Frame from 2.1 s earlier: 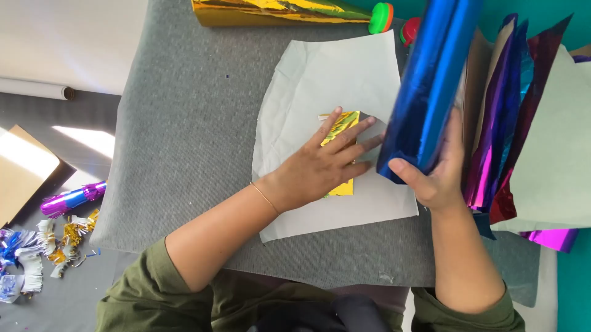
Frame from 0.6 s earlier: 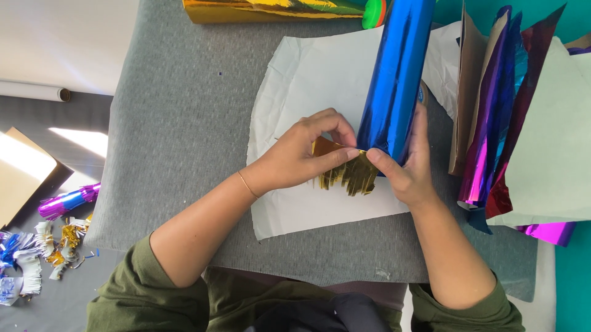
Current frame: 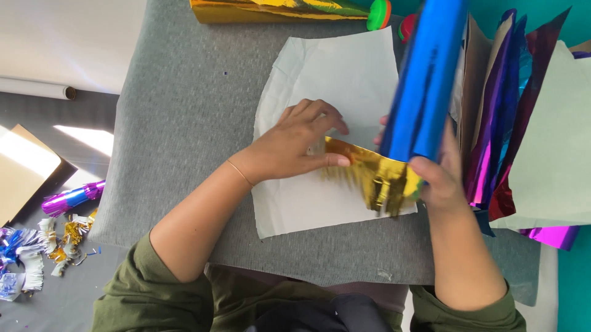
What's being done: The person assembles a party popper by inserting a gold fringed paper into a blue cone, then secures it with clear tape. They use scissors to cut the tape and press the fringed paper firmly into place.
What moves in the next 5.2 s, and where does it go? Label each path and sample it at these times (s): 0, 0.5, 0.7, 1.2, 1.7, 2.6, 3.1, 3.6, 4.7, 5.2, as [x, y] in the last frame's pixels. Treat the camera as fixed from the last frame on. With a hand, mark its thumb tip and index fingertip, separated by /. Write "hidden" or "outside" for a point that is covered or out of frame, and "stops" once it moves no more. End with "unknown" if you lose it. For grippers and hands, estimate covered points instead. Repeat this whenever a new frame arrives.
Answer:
blue foil cone horn: [427, 78] [442, 85] [448, 85] [328, 91] [291, 134] [294, 165] [291, 167] [286, 172] stops
gold fringed foil strip: [377, 175] [405, 207] [401, 195] [324, 146] [310, 110] [314, 116] stops
roll of clear tape: [420, 98] [420, 98] [420, 98] [420, 98] [420, 98] [420, 98] [416, 93] [454, 122] [363, 291] [359, 289]
left hand: [351, 165]/[344, 132] [342, 171]/[344, 171] [329, 122]/[332, 120] [291, 101]/[301, 98] [267, 78]/[285, 58] [300, 185]/[295, 145] [307, 196]/[312, 161] [301, 233]/[309, 220] [327, 289]/[333, 279] [335, 284]/[346, 274]
right hand: [412, 167]/[417, 103] [448, 190]/[405, 119] [454, 195]/[415, 116] [359, 181]/[362, 119] [347, 203]/[349, 143] [335, 209]/[330, 154] [418, 123]/[418, 113] [439, 144]/[445, 142] [383, 274]/[394, 261] [367, 277]/[365, 275]

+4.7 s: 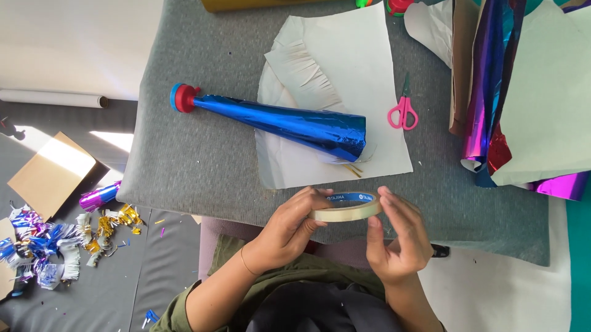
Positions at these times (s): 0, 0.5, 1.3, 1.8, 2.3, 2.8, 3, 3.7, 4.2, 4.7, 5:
roll of clear tape: [346, 207] [345, 207] [352, 215] [357, 213] [350, 210] [321, 223] [326, 223] [324, 225] [323, 226] [324, 222] [324, 220]
left hand: [319, 220]/[328, 218] [328, 218]/[340, 213] [338, 239]/[348, 237] [338, 233]/[349, 235] [318, 206]/[336, 216] [336, 222]/[312, 230] [317, 204]/[302, 219] [315, 197]/[300, 220] [322, 202]/[303, 222] [321, 199]/[304, 222] [320, 197]/[303, 220]
right hand: [376, 215]/[385, 200] [360, 216]/[357, 212] [370, 205]/[378, 203] [375, 194]/[383, 196] [360, 211]/[367, 200] [334, 231]/[340, 248] [344, 231]/[327, 243] [344, 237]/[320, 238] [339, 241]/[329, 252] [337, 238]/[327, 247] [338, 237]/[326, 244]

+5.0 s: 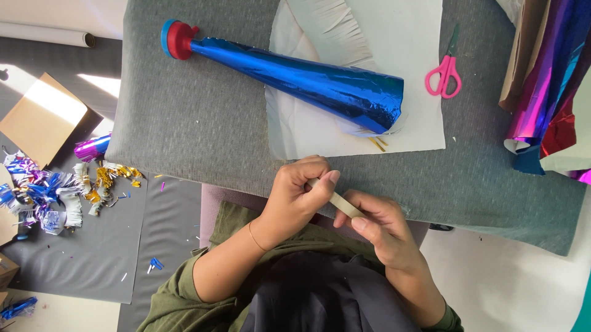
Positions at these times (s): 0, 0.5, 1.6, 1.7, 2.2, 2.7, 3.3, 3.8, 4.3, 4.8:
roll of clear tape: [338, 200] [339, 201] [338, 200] [338, 200] [338, 199] [333, 172] [331, 173] [339, 179] [362, 179] [357, 168]
left hand: [335, 173]/[314, 197] [337, 172]/[317, 198] [339, 173]/[317, 199] [340, 174]/[318, 200] [340, 172]/[320, 199] [338, 184]/[327, 183] [355, 199]/[336, 193] [358, 200]/[340, 196] [328, 164]/[341, 155] [379, 206]/[393, 186]
right hand: [353, 220]/[337, 225] [356, 223]/[337, 222] [354, 223]/[337, 223] [352, 223]/[336, 224] [352, 222]/[336, 222] [371, 187]/[376, 179] [372, 180]/[371, 184] [385, 182]/[383, 190] [410, 193]/[409, 193] [396, 194]/[395, 198]

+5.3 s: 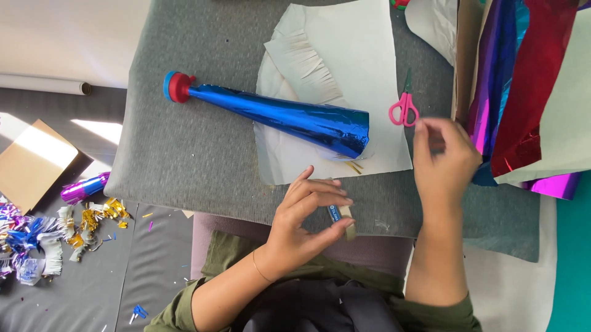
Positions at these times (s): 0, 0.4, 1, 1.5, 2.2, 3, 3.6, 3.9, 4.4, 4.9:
roll of clear tape: [342, 218] [332, 213] [333, 212] [337, 218] [336, 213] [335, 213] [433, 180] [434, 173] stops
pink-handled scissors: [404, 104] [405, 109] [415, 217] [392, 224] [403, 210] [430, 173] stops
left hand: [352, 220]/[347, 205] [341, 212]/[339, 194] [342, 218]/[351, 202] [349, 226]/[358, 209] [347, 224]/[348, 175] [345, 224]/[344, 172] [331, 209]/[334, 179] [340, 216]/[347, 192] [335, 213]/[338, 183] [302, 145]/[314, 110]
right hand: [425, 125]/[420, 125] [409, 125]/[415, 117] [410, 227]/[410, 198] [402, 242]/[385, 210] [400, 234]/[393, 199] [369, 231]/[390, 167] [403, 192]/[442, 146] [372, 192]/[377, 171] [356, 186]/[359, 186] [342, 159]/[337, 138]

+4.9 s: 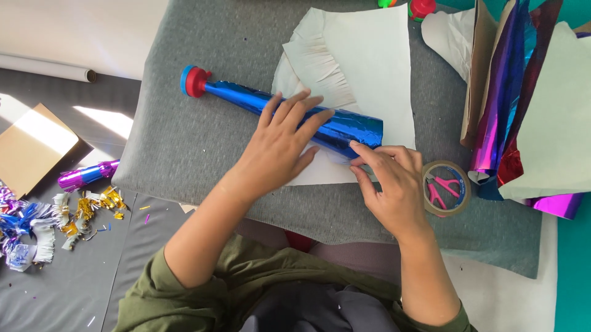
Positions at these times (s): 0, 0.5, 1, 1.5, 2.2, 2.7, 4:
blue foil cone horn: [294, 114] [272, 119] [268, 121] [264, 126] [258, 187] [256, 178] [261, 178]
gold fringed foil strip: [323, 78] [323, 78] [323, 78] [302, 81] [314, 100] [321, 101] [327, 103]
left hand: [314, 148]/[329, 114] [297, 141]/[318, 109] [328, 161]/[328, 105] [317, 152]/[329, 105] [320, 186]/[318, 134] [314, 187]/[322, 138] [334, 180]/[320, 139]
right hand: [353, 165]/[351, 143] [359, 147]/[363, 125] [352, 136]/[353, 115] [357, 138]/[357, 118] [350, 179]/[354, 172] [347, 175]/[348, 165] [352, 179]/[353, 173]

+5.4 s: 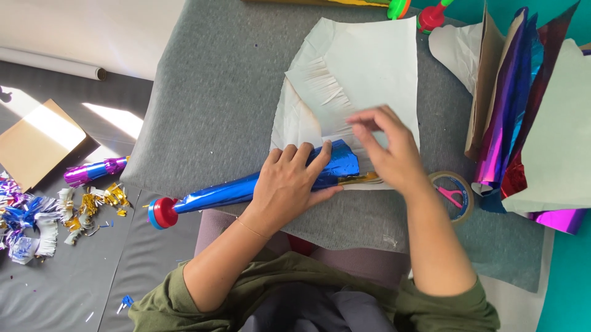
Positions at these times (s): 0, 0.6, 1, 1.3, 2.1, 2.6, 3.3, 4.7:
blue foil cone horn: [268, 184] [270, 187] [267, 186] [267, 189] [255, 154] [269, 155] [266, 153] [269, 147]
gold fringed foil strip: [330, 103] [353, 146] [364, 164] [363, 159] [360, 126] [370, 160] [368, 160] [361, 158]
left hand: [338, 189]/[328, 146] [346, 194]/[325, 143] [353, 182]/[325, 133] [358, 188]/[331, 137] [333, 101]/[326, 117] [363, 141]/[347, 143] [338, 178]/[324, 136] [312, 176]/[325, 136]
right hand: [354, 125]/[346, 118] [336, 127]/[326, 114] [377, 124]/[372, 134] [371, 135]/[369, 146] [364, 171]/[370, 149] [344, 182]/[355, 158] [333, 188]/[348, 157] [329, 194]/[348, 134]

